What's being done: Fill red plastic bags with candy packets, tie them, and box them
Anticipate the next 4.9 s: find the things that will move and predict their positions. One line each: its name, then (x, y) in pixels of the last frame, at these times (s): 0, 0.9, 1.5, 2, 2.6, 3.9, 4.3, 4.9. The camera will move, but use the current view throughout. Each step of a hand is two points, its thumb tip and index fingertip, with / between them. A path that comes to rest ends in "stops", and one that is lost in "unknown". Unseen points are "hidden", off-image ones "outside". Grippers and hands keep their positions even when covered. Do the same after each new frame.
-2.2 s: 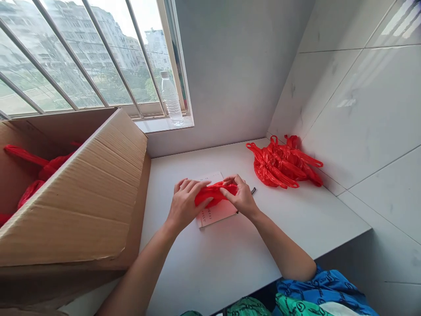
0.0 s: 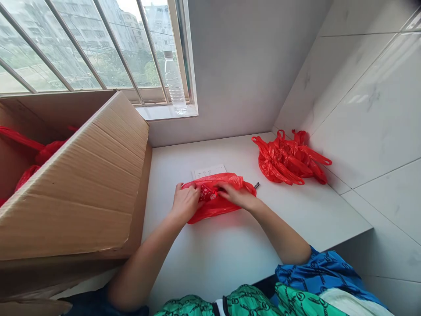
left hand: (203, 197)/(201, 198) (210, 186)/(212, 186) (209, 192)/(212, 190) (208, 195)/(208, 192) (208, 194)/(210, 187) (209, 192)/(213, 192) (204, 193)/(204, 192) (211, 192)/(208, 191)
right hand: (218, 192)/(215, 188) (219, 187)/(217, 190) (235, 182)/(230, 183) (236, 190)/(229, 182) (230, 180)/(225, 177) (227, 183)/(220, 179) (226, 193)/(223, 186) (226, 177)/(224, 179)

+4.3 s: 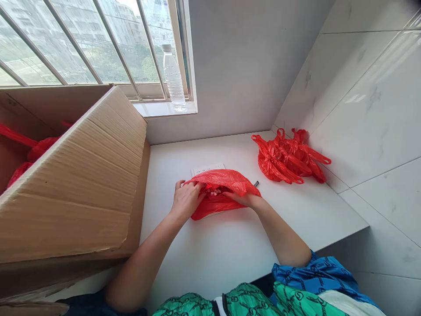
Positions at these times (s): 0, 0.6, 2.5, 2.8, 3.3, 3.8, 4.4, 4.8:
red plastic bag of candy: (218, 192) (220, 191) (217, 192) (217, 192) (217, 196) (216, 187) (215, 184) (212, 184)
left hand: (203, 192)/(203, 191) (210, 191)/(207, 191) (202, 185)/(202, 190) (202, 188)/(203, 182) (199, 222)/(198, 209) (170, 176)/(161, 166) (169, 177)/(167, 170) (157, 156)/(143, 144)
right hand: (225, 192)/(223, 185) (225, 177)/(223, 179) (213, 184)/(208, 185) (221, 183)/(216, 180) (246, 200)/(251, 183) (255, 161)/(257, 164) (263, 162)/(257, 162) (260, 157)/(258, 156)

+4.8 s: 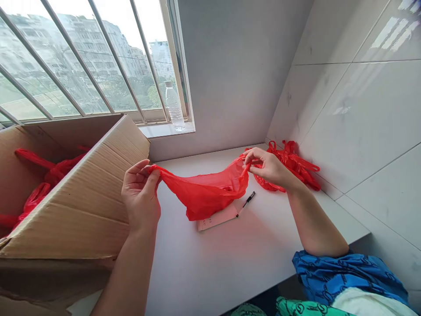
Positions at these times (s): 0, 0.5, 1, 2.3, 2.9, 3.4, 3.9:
red plastic bag of candy: (207, 193) (208, 194) (212, 199) (207, 206) (209, 211) stops
left hand: (160, 170)/(149, 161) (181, 150)/(178, 146) (214, 182)/(198, 153) (173, 193)/(172, 186) (208, 201)/(207, 190) (209, 202)/(208, 191) (208, 202)/(209, 193)
right hand: (249, 168)/(247, 166) (232, 148)/(226, 144) (213, 159)/(199, 163) (245, 200)/(243, 192) (207, 212)/(206, 186) (207, 213)/(206, 190) (206, 213)/(206, 193)

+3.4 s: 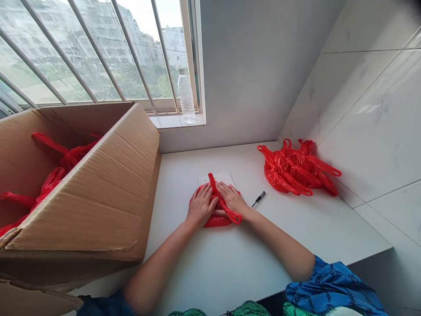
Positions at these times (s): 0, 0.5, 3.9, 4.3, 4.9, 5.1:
right hand: (214, 208)/(213, 185) (213, 209)/(213, 188) (281, 163)/(299, 150) (259, 166)/(272, 154) (308, 159)/(308, 161) (313, 166)/(316, 170)

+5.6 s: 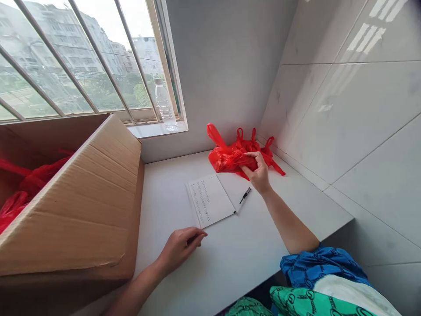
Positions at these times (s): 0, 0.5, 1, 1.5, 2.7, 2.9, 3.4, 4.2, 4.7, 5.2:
red plastic bag of candy: (232, 158) (201, 194) (200, 201) (194, 202) (198, 202) (201, 204) (202, 200) (207, 200) (207, 205) (209, 205)
left hand: (202, 235)/(206, 238) (190, 196)/(193, 194) (201, 206)/(201, 203) (187, 199)/(190, 194) (176, 197)/(176, 193) (195, 204)/(197, 198) (173, 199)/(175, 190) (203, 209)/(207, 212) (194, 214)/(191, 201) (196, 214)/(194, 203)
right hand: (241, 166)/(244, 157) (215, 190)/(214, 190) (210, 203)/(204, 197) (213, 194)/(212, 191) (219, 187)/(218, 188) (208, 199)/(205, 194) (233, 179)/(236, 171) (214, 199)/(211, 193) (225, 196)/(226, 195) (223, 189)/(219, 187)

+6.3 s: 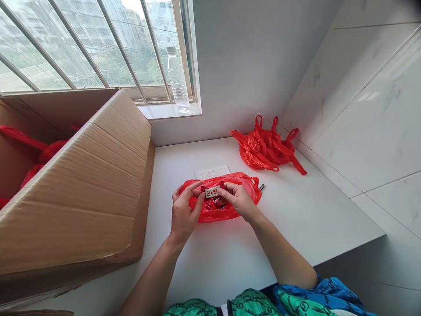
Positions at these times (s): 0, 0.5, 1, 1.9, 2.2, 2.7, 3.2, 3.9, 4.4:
left hand: (203, 194)/(204, 183) (201, 194)/(202, 183) (200, 193)/(202, 183) (198, 192)/(199, 182) (194, 191)/(195, 181) (215, 207)/(216, 200) (218, 206)/(215, 199) (210, 199)/(213, 199) (212, 205)/(210, 199)
right hand: (218, 188)/(215, 194) (221, 186)/(219, 196) (220, 187)/(220, 197) (225, 184)/(223, 193) (228, 185)/(222, 186) (232, 200)/(224, 188) (230, 183)/(224, 185) (229, 187)/(228, 186) (224, 201)/(226, 197)

